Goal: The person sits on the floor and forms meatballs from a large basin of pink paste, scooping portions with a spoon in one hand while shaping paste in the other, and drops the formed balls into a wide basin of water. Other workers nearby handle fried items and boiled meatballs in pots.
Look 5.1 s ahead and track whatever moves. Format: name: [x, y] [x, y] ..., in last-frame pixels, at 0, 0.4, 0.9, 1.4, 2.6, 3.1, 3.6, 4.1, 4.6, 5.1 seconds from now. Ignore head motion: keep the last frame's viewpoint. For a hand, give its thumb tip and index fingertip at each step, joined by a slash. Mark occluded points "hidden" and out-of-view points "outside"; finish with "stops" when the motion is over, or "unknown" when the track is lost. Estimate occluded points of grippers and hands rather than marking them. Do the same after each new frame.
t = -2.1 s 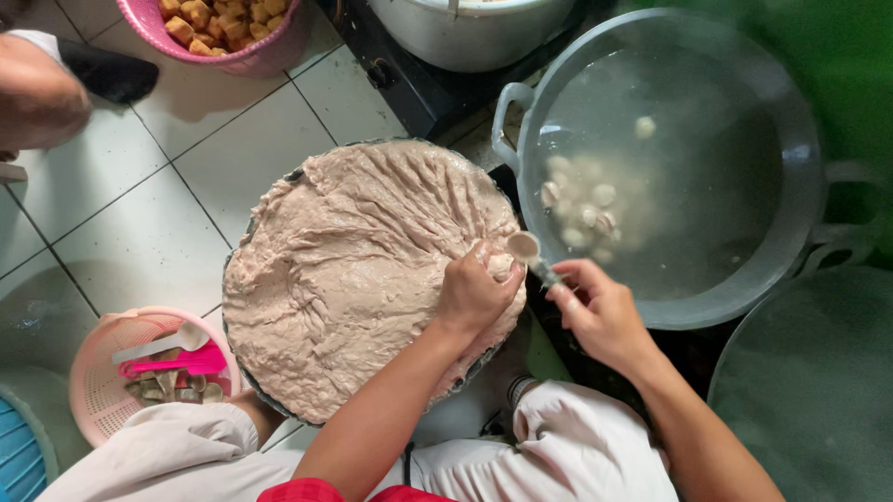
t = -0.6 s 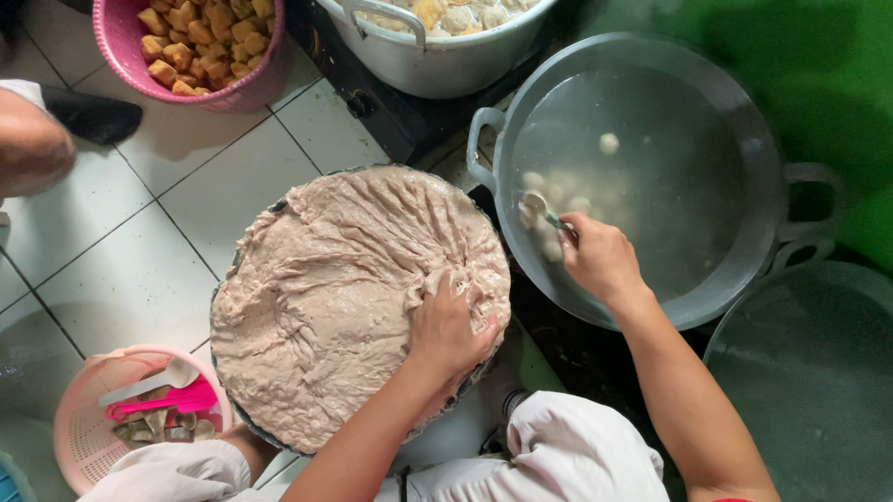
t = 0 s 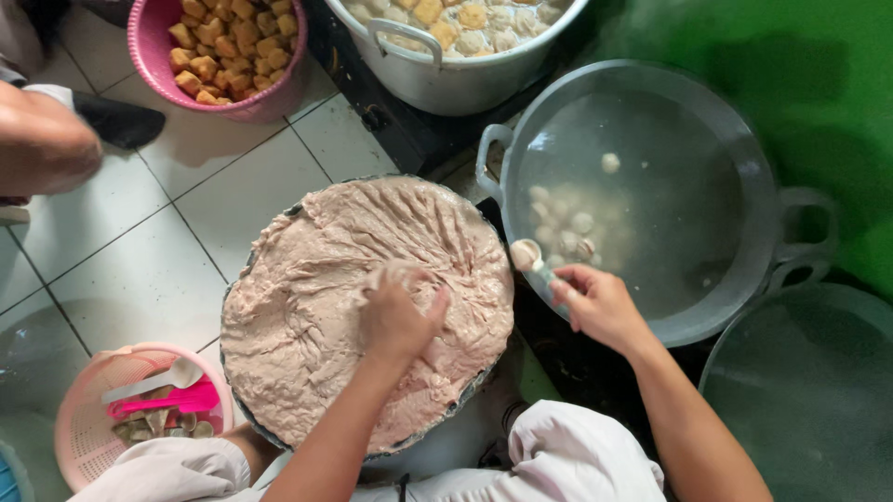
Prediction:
small scoop spoon with green handle: [543, 272] [534, 280] [522, 307] [581, 283] [551, 300] [566, 269] [515, 317] [628, 252] [512, 316] [577, 242]
pink meatball: hidden hidden [485, 301] [570, 262] hidden hidden hidden hidden hidden hidden
left hand: [444, 296]/[428, 288] [454, 281]/[422, 277] [502, 300]/[488, 292] [502, 302]/[482, 289] [501, 344]/[486, 320] [502, 309]/[490, 299] [506, 312]/[487, 299] [513, 313]/[493, 312] [505, 300]/[496, 297] [405, 230]/[341, 209]
right hand: [551, 287]/[546, 278] [544, 300]/[543, 283] [537, 332]/[527, 306] [584, 309]/[582, 284] [565, 318]/[551, 292] [568, 292]/[565, 273] [534, 334]/[520, 314] [622, 276]/[628, 251] [533, 336]/[517, 317] [580, 260]/[584, 237]

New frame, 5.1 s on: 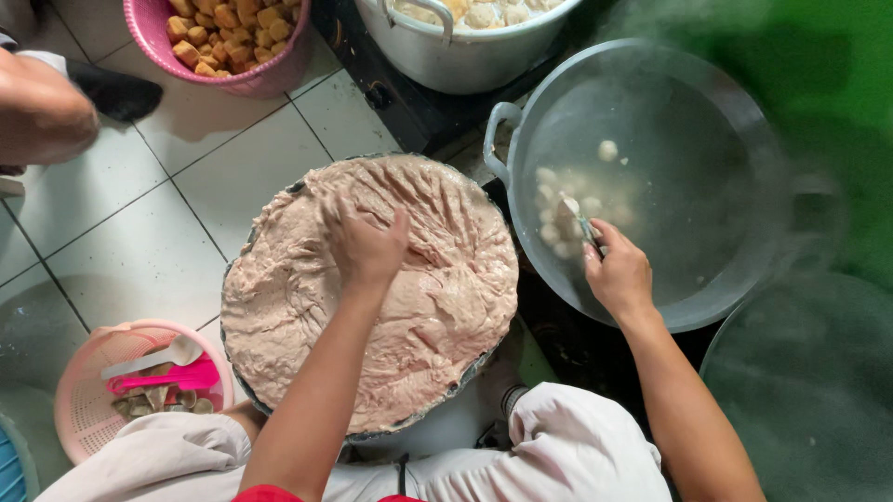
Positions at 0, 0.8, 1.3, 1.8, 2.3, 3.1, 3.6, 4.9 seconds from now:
small scoop spoon with green handle: [583, 224] [538, 283] [597, 282] [536, 298] [583, 276] [588, 280] [556, 288] [593, 273]
pink meatball: hidden [500, 272] [582, 263] hidden hidden hidden hidden hidden
pink meatball: hidden hidden hidden [502, 287] [570, 252] hidden hidden hidden
left hand: [409, 208]/[345, 185] [516, 271]/[501, 253] [515, 284]/[489, 269] [518, 289]/[500, 277] [513, 272]/[486, 253] [481, 306]/[468, 273] [506, 284]/[490, 274] [513, 290]/[498, 286]
right hand: [585, 243]/[590, 220] [554, 307]/[545, 285] [601, 303]/[602, 280] [558, 324]/[545, 298] [598, 300]/[588, 278] [590, 308]/[599, 277] [567, 315]/[561, 294] [599, 293]/[598, 275]

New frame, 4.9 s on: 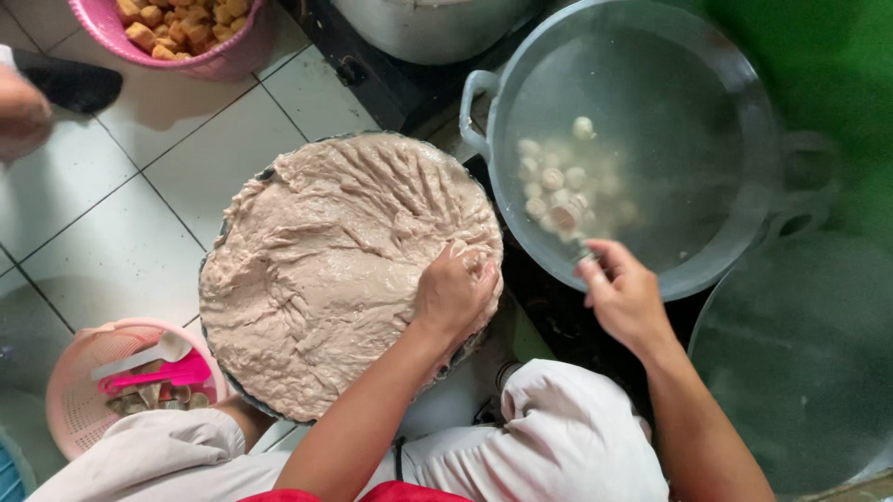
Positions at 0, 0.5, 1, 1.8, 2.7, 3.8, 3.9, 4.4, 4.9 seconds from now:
small scoop spoon with green handle: [578, 244] [516, 284] [571, 252] [613, 223] [562, 239] [617, 229] [623, 228] [521, 276] [603, 249]
pink meatball: hidden hidden hidden hidden hidden hidden hidden [492, 262] [589, 228]
left hand: [496, 267]/[482, 263] [497, 272]/[483, 263] [501, 269]/[477, 257] [343, 218]/[290, 212] [469, 242]/[441, 237] [495, 276]/[469, 259] [496, 270]/[472, 260] [505, 264]/[492, 247] [499, 267]/[471, 262]
right hand: [584, 265]/[583, 246] [540, 300]/[523, 279] [578, 279]/[574, 253] [604, 247]/[617, 217] [570, 266]/[566, 236] [623, 254]/[632, 228] [632, 249]/[641, 225] [541, 300]/[529, 282] [607, 271]/[608, 251]

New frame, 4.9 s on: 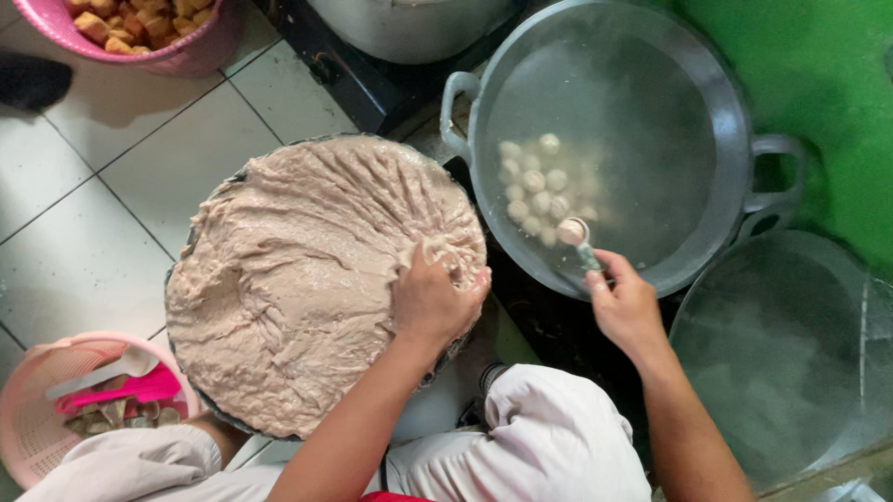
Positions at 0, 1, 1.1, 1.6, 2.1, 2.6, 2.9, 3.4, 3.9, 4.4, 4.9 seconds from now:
small scoop spoon with green handle: [585, 252] [573, 238] [588, 229] [502, 281] [524, 233] [528, 200] [532, 222] [510, 252] [579, 190] outside [446, 281]
pink meatball: hidden hidden hidden [474, 268] [508, 208] hidden hidden hidden hidden hidden hidden
left hand: [484, 274]/[455, 269] [493, 276]/[462, 262] [495, 278]/[465, 269] [485, 270]/[473, 257] [475, 299]/[459, 279] [482, 279]/[454, 273] [477, 259]/[463, 254] [470, 247]/[452, 239] [461, 244]/[440, 224] [439, 288]/[399, 239] [396, 269]/[352, 245]
right hand: [589, 274]/[589, 254] [575, 259]/[574, 235] [589, 246]/[593, 222] [521, 306]/[505, 282] [534, 250]/[521, 232] [536, 221]/[538, 198] [537, 242]/[535, 228] [534, 264]/[522, 245] [582, 225]/[586, 194] outside/[294, 436] [513, 368]/[492, 282]

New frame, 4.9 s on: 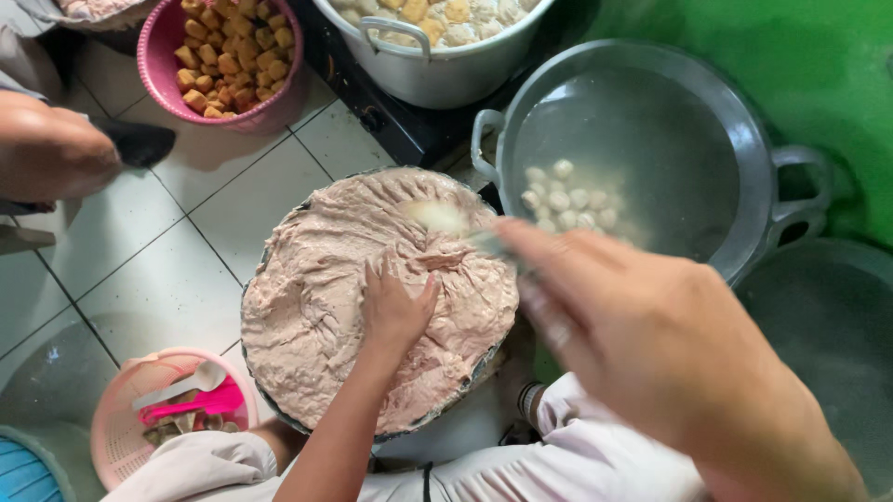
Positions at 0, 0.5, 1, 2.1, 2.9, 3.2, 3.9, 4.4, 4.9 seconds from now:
small scoop spoon with green handle: [481, 238] [585, 283] [534, 288] [544, 295] [582, 284] [542, 298] [617, 254] [549, 287] [652, 226]
left hand: [438, 281]/[399, 262] [500, 270]/[480, 272] [518, 279]/[506, 277] [525, 285]/[512, 282] [531, 281]/[508, 274] [530, 287]/[518, 290] [530, 276]/[508, 269] [522, 272]/[509, 268] [481, 215]/[444, 195]
right hand: [539, 308]/[518, 236] [595, 308]/[591, 285] [552, 309]/[540, 291] [566, 317]/[553, 295] [593, 301]/[586, 279] [563, 320]/[546, 295] [618, 281]/[618, 245] [570, 299]/[552, 270] [646, 242]/[664, 214]

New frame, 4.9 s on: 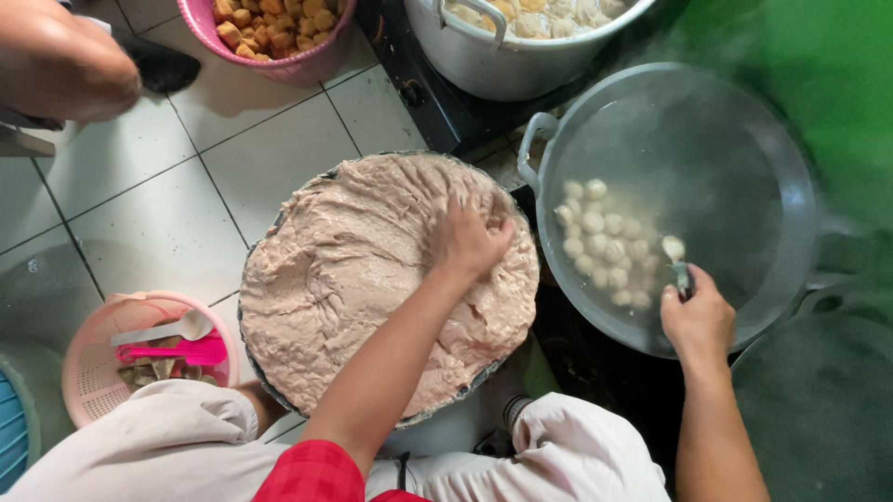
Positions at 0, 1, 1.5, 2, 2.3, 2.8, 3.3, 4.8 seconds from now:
small scoop spoon with green handle: [679, 271] [574, 291] [646, 246] [610, 258] [587, 266] [548, 306] [512, 329] [626, 218]
left hand: [511, 225]/[475, 196] [540, 290]/[524, 267] [538, 303]/[521, 268] [522, 279]/[494, 290] [520, 279]/[502, 284] [527, 290]/[521, 270] [468, 240]/[444, 226] [532, 286]/[509, 269]
right hand: [670, 285]/[694, 261] [591, 309]/[581, 286] [627, 245]/[642, 235] [553, 218]/[566, 201] [584, 283]/[591, 254] [565, 336]/[555, 310] [531, 350]/[521, 323] [629, 240]/[639, 225]

